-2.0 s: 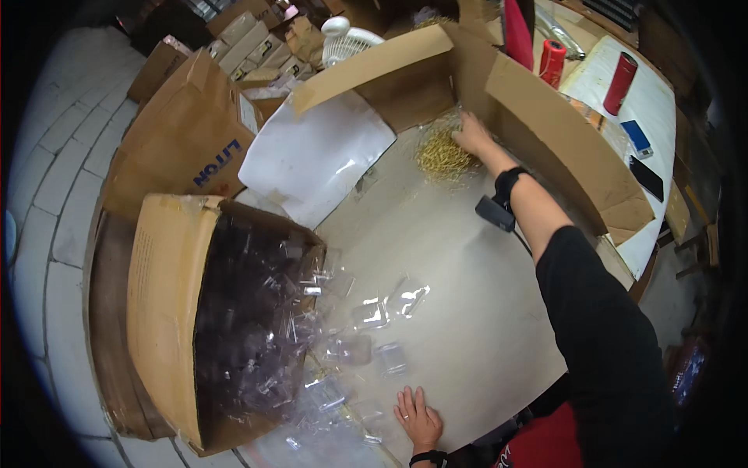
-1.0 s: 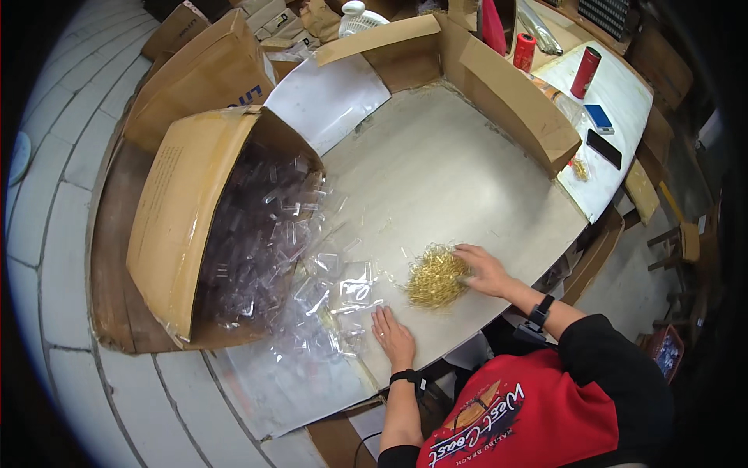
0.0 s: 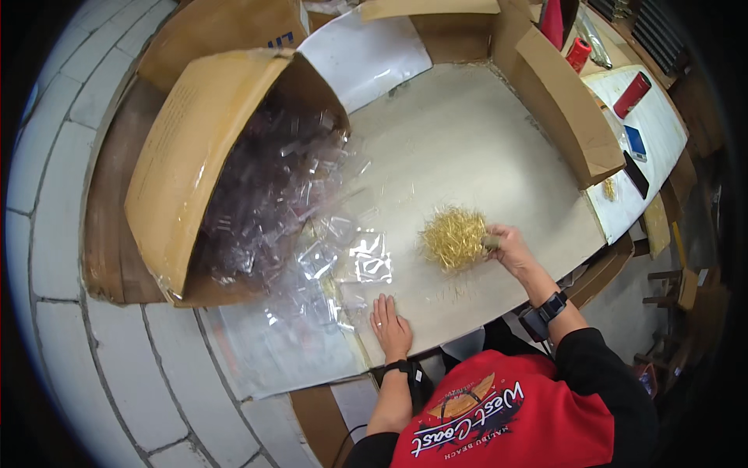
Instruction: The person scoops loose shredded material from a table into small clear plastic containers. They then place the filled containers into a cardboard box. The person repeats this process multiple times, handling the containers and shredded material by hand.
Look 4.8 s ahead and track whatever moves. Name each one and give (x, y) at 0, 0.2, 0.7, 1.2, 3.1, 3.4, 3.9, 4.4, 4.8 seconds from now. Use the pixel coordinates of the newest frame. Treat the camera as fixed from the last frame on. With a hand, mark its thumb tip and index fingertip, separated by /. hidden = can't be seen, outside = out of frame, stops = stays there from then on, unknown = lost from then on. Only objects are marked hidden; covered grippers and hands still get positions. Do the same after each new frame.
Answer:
bunch of thin gold pins: (455, 239) (463, 220) (481, 176) (466, 182) (474, 142) (505, 127) (487, 144) (429, 150) (434, 150)
right hand: (484, 235)/(479, 230) (491, 213)/(488, 211) (501, 187)/(502, 187) (483, 184)/(481, 182) (475, 148)/(472, 147) (513, 143)/(509, 138) (500, 146)/(498, 143) (444, 150)/(440, 150) (450, 141)/(453, 148)

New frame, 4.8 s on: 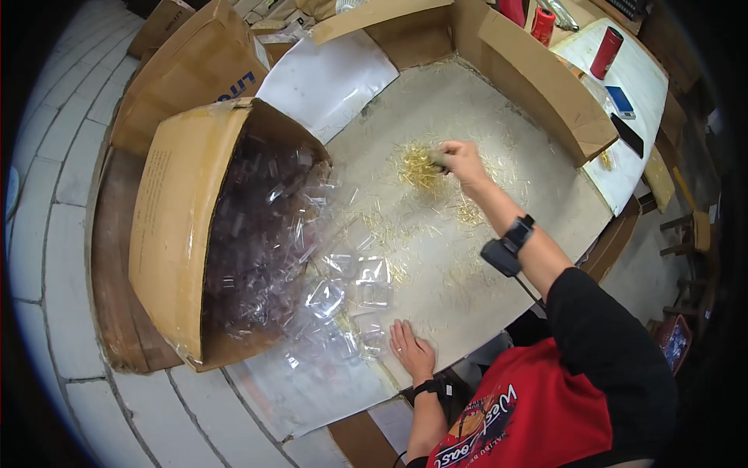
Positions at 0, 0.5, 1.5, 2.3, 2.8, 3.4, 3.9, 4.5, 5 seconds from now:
bunch of thin gold pins: (420, 165) (540, 155) (498, 116) (329, 220) (321, 255) (319, 280) (311, 219) (399, 137) (424, 139)
right hand: (434, 151)/(438, 158) (551, 157)/(548, 155) (503, 123)/(496, 117) (340, 232)/(323, 216) (334, 260)/(317, 248) (334, 273)/(320, 272) (333, 205)/(311, 215) (390, 146)/(389, 154) (451, 128)/(436, 127)

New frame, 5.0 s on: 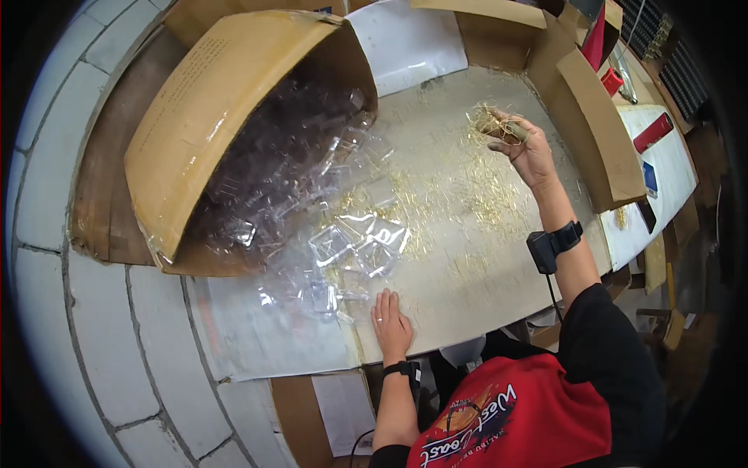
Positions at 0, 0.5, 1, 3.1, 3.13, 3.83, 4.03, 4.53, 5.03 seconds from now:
bunch of thin gold pins: (487, 122) (456, 267) (423, 292) hidden hidden hidden hidden hidden hidden
left hand: (398, 314)/(395, 293) (398, 313)/(394, 292) (398, 317)/(395, 303) (411, 361)/(410, 354) (409, 361)/(408, 354) (377, 348)/(379, 343) (355, 339)/(353, 334) (351, 315)/(348, 322) (350, 314)/(341, 318)
right hand: (512, 123)/(499, 118) (472, 271)/(463, 265) (443, 281)/(438, 274) (307, 353)/(299, 349) (313, 353)/(306, 350) (413, 279)/(419, 269) (422, 285)/(425, 281) (413, 295)/(412, 286) (445, 291)/(446, 286)

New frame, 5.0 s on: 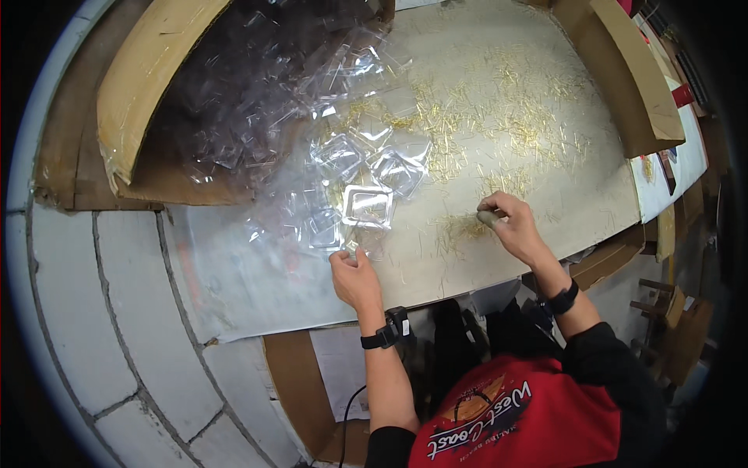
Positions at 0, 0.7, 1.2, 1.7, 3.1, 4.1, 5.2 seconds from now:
small clear plastic container: (367, 242) (373, 236) (461, 287) (515, 342) (485, 345) (463, 325) (484, 309)
small clear plastic container: hidden (366, 233) (445, 281) (503, 333) (387, 297) hidden hidden
left hand: (358, 248)/(347, 254) (348, 250)/(344, 255) (420, 279)/(416, 283) (510, 331)/(513, 315) (359, 308)/(368, 295) (445, 312)/(453, 305) (467, 293)/(478, 288)
right hand: (481, 216)/(482, 209) (508, 203)/(507, 194) (479, 267)/(480, 247) (510, 319)/(515, 314) (488, 329)/(489, 321) (509, 215)/(513, 187) (533, 296)/(531, 286)

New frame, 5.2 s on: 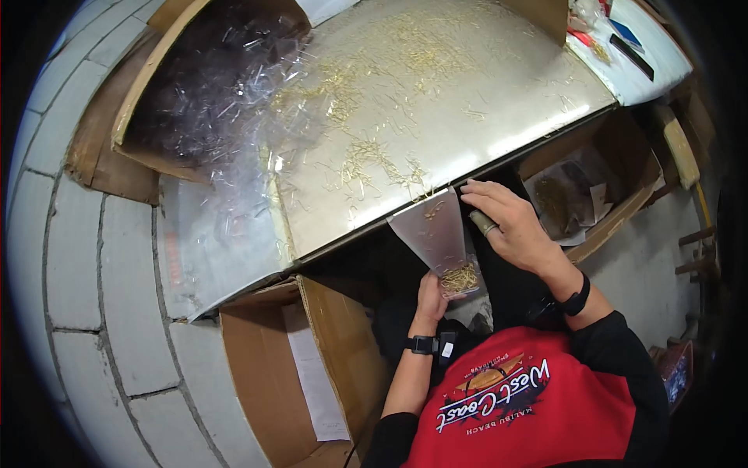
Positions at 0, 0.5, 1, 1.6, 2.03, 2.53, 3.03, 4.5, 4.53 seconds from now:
small clear plastic container: (458, 280) (460, 278) (461, 282) (460, 300) (450, 299) (454, 297) (459, 301) (460, 277) (461, 277)
left hand: (437, 265)/(453, 261) (437, 263)/(451, 260) (438, 269)/(454, 266) (436, 275)/(457, 277) (414, 276)/(442, 273) (433, 281)/(446, 279) (425, 275)/(453, 277) (438, 261)/(453, 256) (438, 261)/(453, 256)
right hand: (487, 218)/(470, 197) (420, 219)/(418, 184) (485, 270)/(467, 259) (456, 285)/(448, 268) (467, 290)/(452, 277) (465, 265)/(458, 263) (452, 283)/(446, 276) (450, 184)/(427, 167) (446, 186)/(422, 171)

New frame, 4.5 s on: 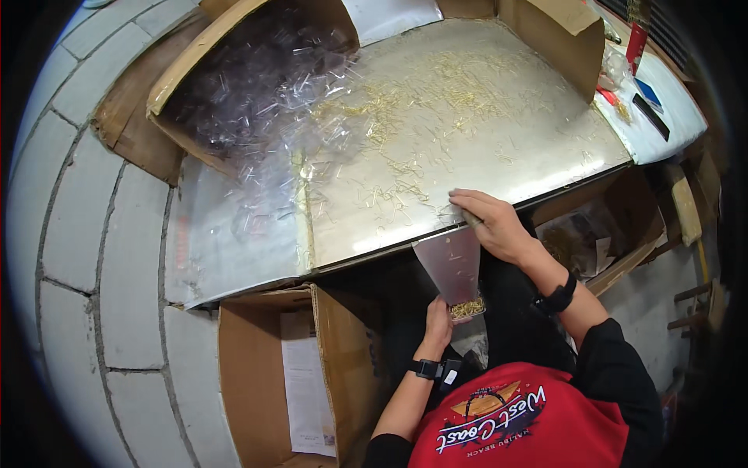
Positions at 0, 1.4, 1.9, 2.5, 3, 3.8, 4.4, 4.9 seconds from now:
small clear plastic container: (466, 309) (465, 316) (440, 330) (407, 346) (394, 351) (266, 339) (325, 341) (331, 339)
left hand: (447, 291)/(462, 288) (444, 298)/(458, 298) (432, 320)/(438, 315) (386, 337)/(402, 327) (368, 333)/(391, 322) (251, 323)/(268, 313) (321, 343)/(323, 338) (315, 340)/(310, 336)
right hand: (471, 219)/(452, 202) (435, 212)/(436, 204) (444, 193)/(442, 190) (318, 283)/(308, 281) (417, 350)/(391, 327) (391, 292)/(359, 279) (431, 246)/(405, 225) (438, 260)/(403, 230)

